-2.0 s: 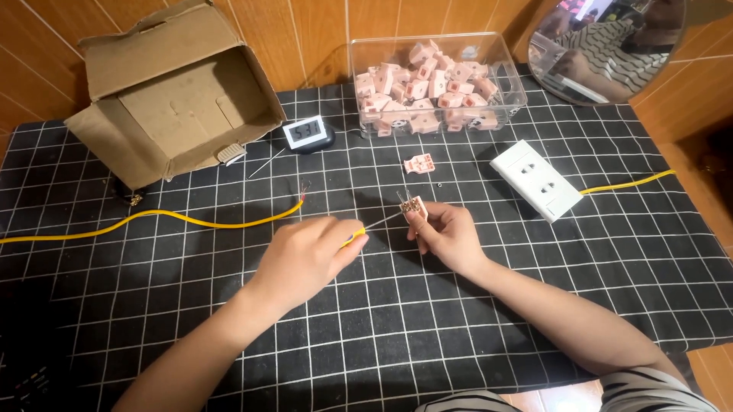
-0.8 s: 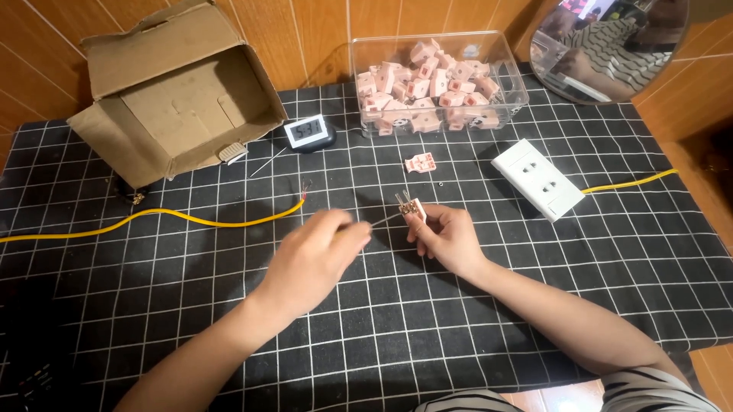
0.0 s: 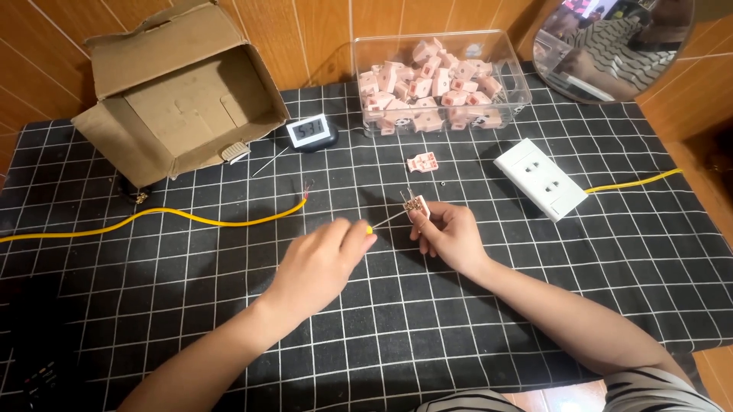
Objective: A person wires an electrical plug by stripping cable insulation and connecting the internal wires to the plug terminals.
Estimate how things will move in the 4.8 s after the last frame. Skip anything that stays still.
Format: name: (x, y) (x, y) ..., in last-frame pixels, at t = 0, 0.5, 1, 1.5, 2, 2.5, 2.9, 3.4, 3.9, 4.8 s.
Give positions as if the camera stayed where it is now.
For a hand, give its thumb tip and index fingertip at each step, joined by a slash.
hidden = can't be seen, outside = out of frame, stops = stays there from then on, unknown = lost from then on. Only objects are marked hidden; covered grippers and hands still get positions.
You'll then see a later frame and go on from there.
yellow-handled screwdriver: (370, 230) (370, 232) (375, 216) (374, 225) (340, 217) stops
pink plug body with prongs: (417, 207) (416, 208) (432, 183) (445, 165) (412, 214) (424, 196) (415, 204) (401, 232) (405, 225) (404, 225)
pink plug cover half: (423, 162) (423, 162) (423, 162) (421, 164) (388, 212) (380, 234) (378, 238) (380, 229) stops
left hand: (370, 239)/(365, 225) (372, 238)/(363, 210) (358, 224)/(371, 209) (354, 233)/(368, 227) (339, 224)/(348, 214) (374, 241)/(377, 234) (378, 240)/(377, 234) (367, 222)/(371, 228) (374, 230)/(375, 229) (391, 249)/(374, 213)
right hand: (410, 212)/(410, 229) (410, 214)/(408, 228) (427, 183)/(423, 205) (443, 159)/(429, 171) (407, 214)/(398, 225) (422, 193)/(407, 202) (413, 199)/(398, 209) (402, 231)/(391, 247) (404, 224)/(393, 238) (398, 224)/(385, 229)

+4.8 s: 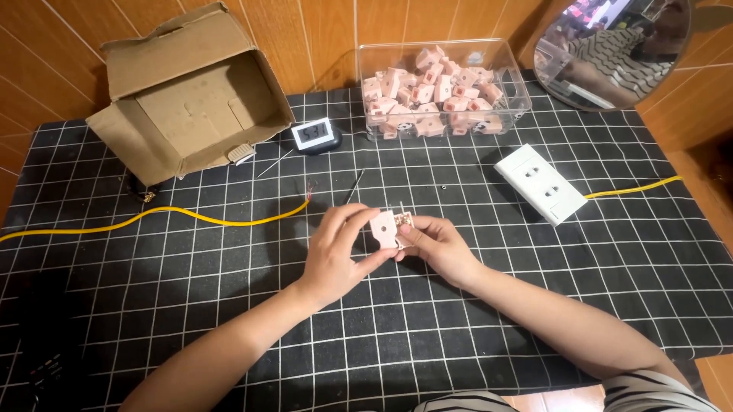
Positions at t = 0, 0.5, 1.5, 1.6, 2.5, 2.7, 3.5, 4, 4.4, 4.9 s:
yellow-handled screwdriver: (349, 198) (349, 198) (349, 198) (349, 198) (349, 198) (349, 198) (347, 211) (347, 226) (347, 235) (345, 235)
pink plug body with prongs: (404, 225) (391, 235) (385, 237) (385, 238) (392, 256) (392, 256) (410, 209) stops
left hand: (391, 249)/(375, 212) (397, 253)/(387, 217) (381, 231)/(377, 231) (382, 233)/(378, 234) (392, 247)/(389, 244) (391, 244)/(386, 242) (343, 218)/(351, 204) (356, 233)/(359, 218) (369, 233)/(363, 227) (364, 231)/(356, 229)
right hand: (399, 224)/(386, 229) (402, 224)/(376, 228) (419, 208)/(416, 196) (446, 189)/(441, 183) (394, 246)/(386, 245) (396, 245)/(386, 245) (407, 215)/(406, 212) stops

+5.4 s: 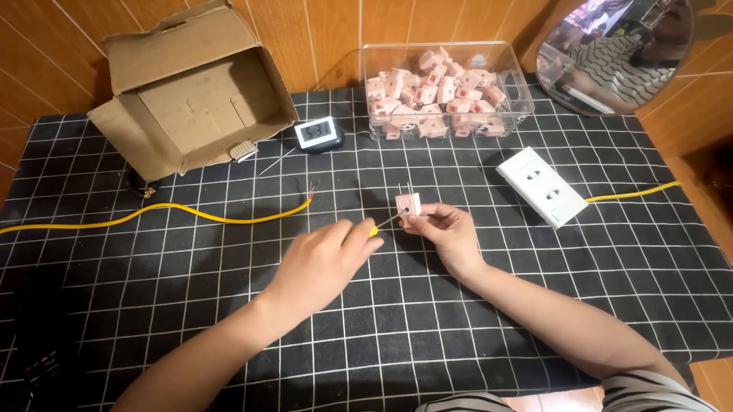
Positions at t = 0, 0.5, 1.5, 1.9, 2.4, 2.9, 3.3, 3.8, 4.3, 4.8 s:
yellow-handled screwdriver: (373, 230) (369, 227) (371, 226) (370, 230) (372, 226) (371, 229) (365, 226) (369, 228) (366, 246) (378, 221)
pink plug body with prongs: (408, 206) (406, 209) (405, 209) (407, 207) (407, 208) (406, 207) (407, 206) (438, 195) (440, 204) (416, 196)
left hand: (374, 244)/(370, 228) (370, 237)/(362, 225) (371, 238)/(376, 230) (375, 239)/(368, 225) (374, 234)/(374, 226) (374, 238)/(372, 226) (366, 233)/(360, 215) (368, 215)/(380, 223) (377, 229)/(398, 247) (377, 231)/(373, 220)
right hand: (406, 218)/(408, 211) (405, 221)/(408, 213) (404, 220)/(407, 213) (404, 218)/(407, 213) (404, 219)/(407, 213) (404, 220)/(408, 213) (404, 217)/(407, 212) (430, 212)/(447, 194) (434, 223)/(449, 204) (415, 209)/(423, 199)

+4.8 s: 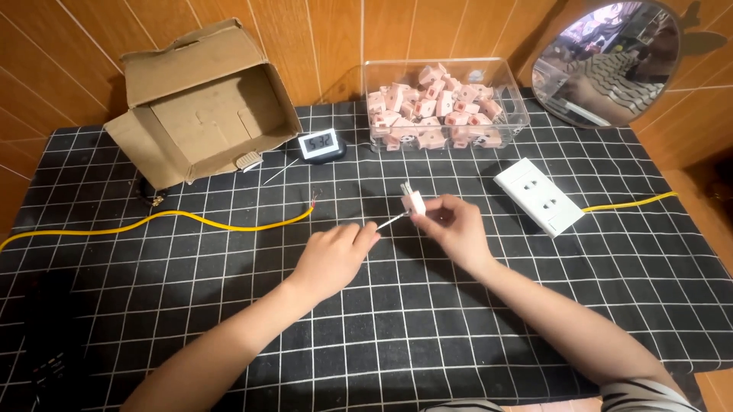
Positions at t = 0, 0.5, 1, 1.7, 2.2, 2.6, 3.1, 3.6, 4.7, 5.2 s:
yellow-handled screwdriver: (377, 229) (374, 234) (362, 245) (362, 245) (362, 245) (362, 245) (362, 245) (362, 245) (351, 235) (358, 232)
pink plug body with prongs: (413, 204) (415, 208) (330, 171) hidden hidden hidden (187, 153) stops
left hand: (376, 239)/(372, 228) (381, 244)/(376, 223) (319, 175)/(315, 165) (210, 136)/(206, 144) (208, 129)/(203, 139) (214, 134)/(209, 139) (379, 94)/(373, 114) (394, 146)/(392, 140) (344, 254)/(348, 234) (357, 244)/(361, 226)
right hand: (414, 217)/(421, 207) (413, 221)/(417, 207) (396, 254)/(392, 228) (392, 259)/(385, 245) (391, 260)/(386, 247) (392, 258)/(386, 246) (396, 255)/(387, 244) (392, 252)/(388, 245) (429, 202)/(405, 197) (429, 212)/(406, 199)

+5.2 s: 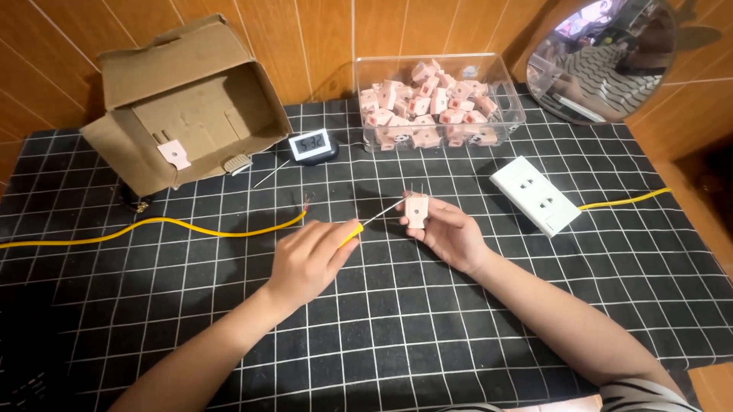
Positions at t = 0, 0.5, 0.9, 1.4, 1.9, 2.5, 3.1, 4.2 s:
pink two-prong plug: (417, 211) (423, 201) (415, 205) (417, 207) (422, 202) (433, 200) (425, 204) (420, 205)
left hand: (355, 243)/(359, 224) (355, 241)/(368, 227) (354, 242)/(368, 229) (354, 240)/(368, 230) (359, 233)/(361, 207) (364, 243)/(370, 216) (354, 229)/(363, 207) (352, 229)/(361, 223)
right hand: (427, 208)/(403, 195) (418, 209)/(407, 195) (427, 203)/(403, 191) (417, 215)/(413, 193) (423, 209)/(421, 190) (431, 213)/(436, 184) (425, 215)/(427, 189) (421, 214)/(420, 189)

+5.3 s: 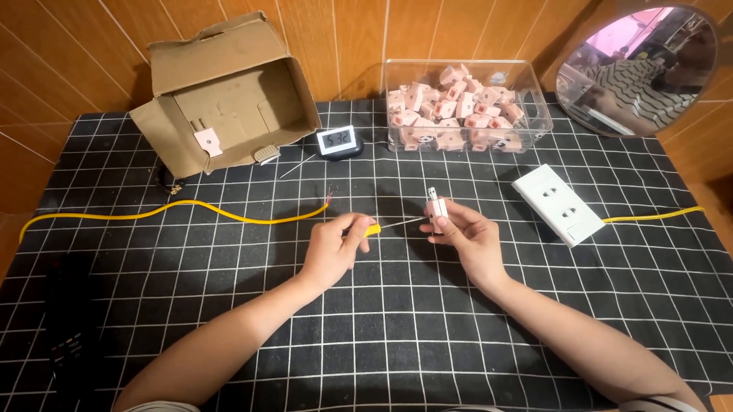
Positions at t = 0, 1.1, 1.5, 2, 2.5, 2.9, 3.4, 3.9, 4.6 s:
pink two-prong plug: (436, 211) (436, 211) (435, 212) (437, 209) (444, 203) (439, 207) (443, 204) (465, 197) (482, 185)
left hand: (365, 220)/(375, 223) (365, 220)/(374, 222) (364, 220)/(373, 221) (372, 225)/(377, 221) (376, 228)/(376, 212) stops
right hand: (438, 217)/(437, 197) (437, 218)/(435, 199) (435, 219)/(434, 199) (437, 216)/(438, 194) (440, 213)/(444, 194) (433, 218)/(437, 197) (448, 208)/(448, 186) (463, 198)/(455, 178) (471, 185)/(468, 179)

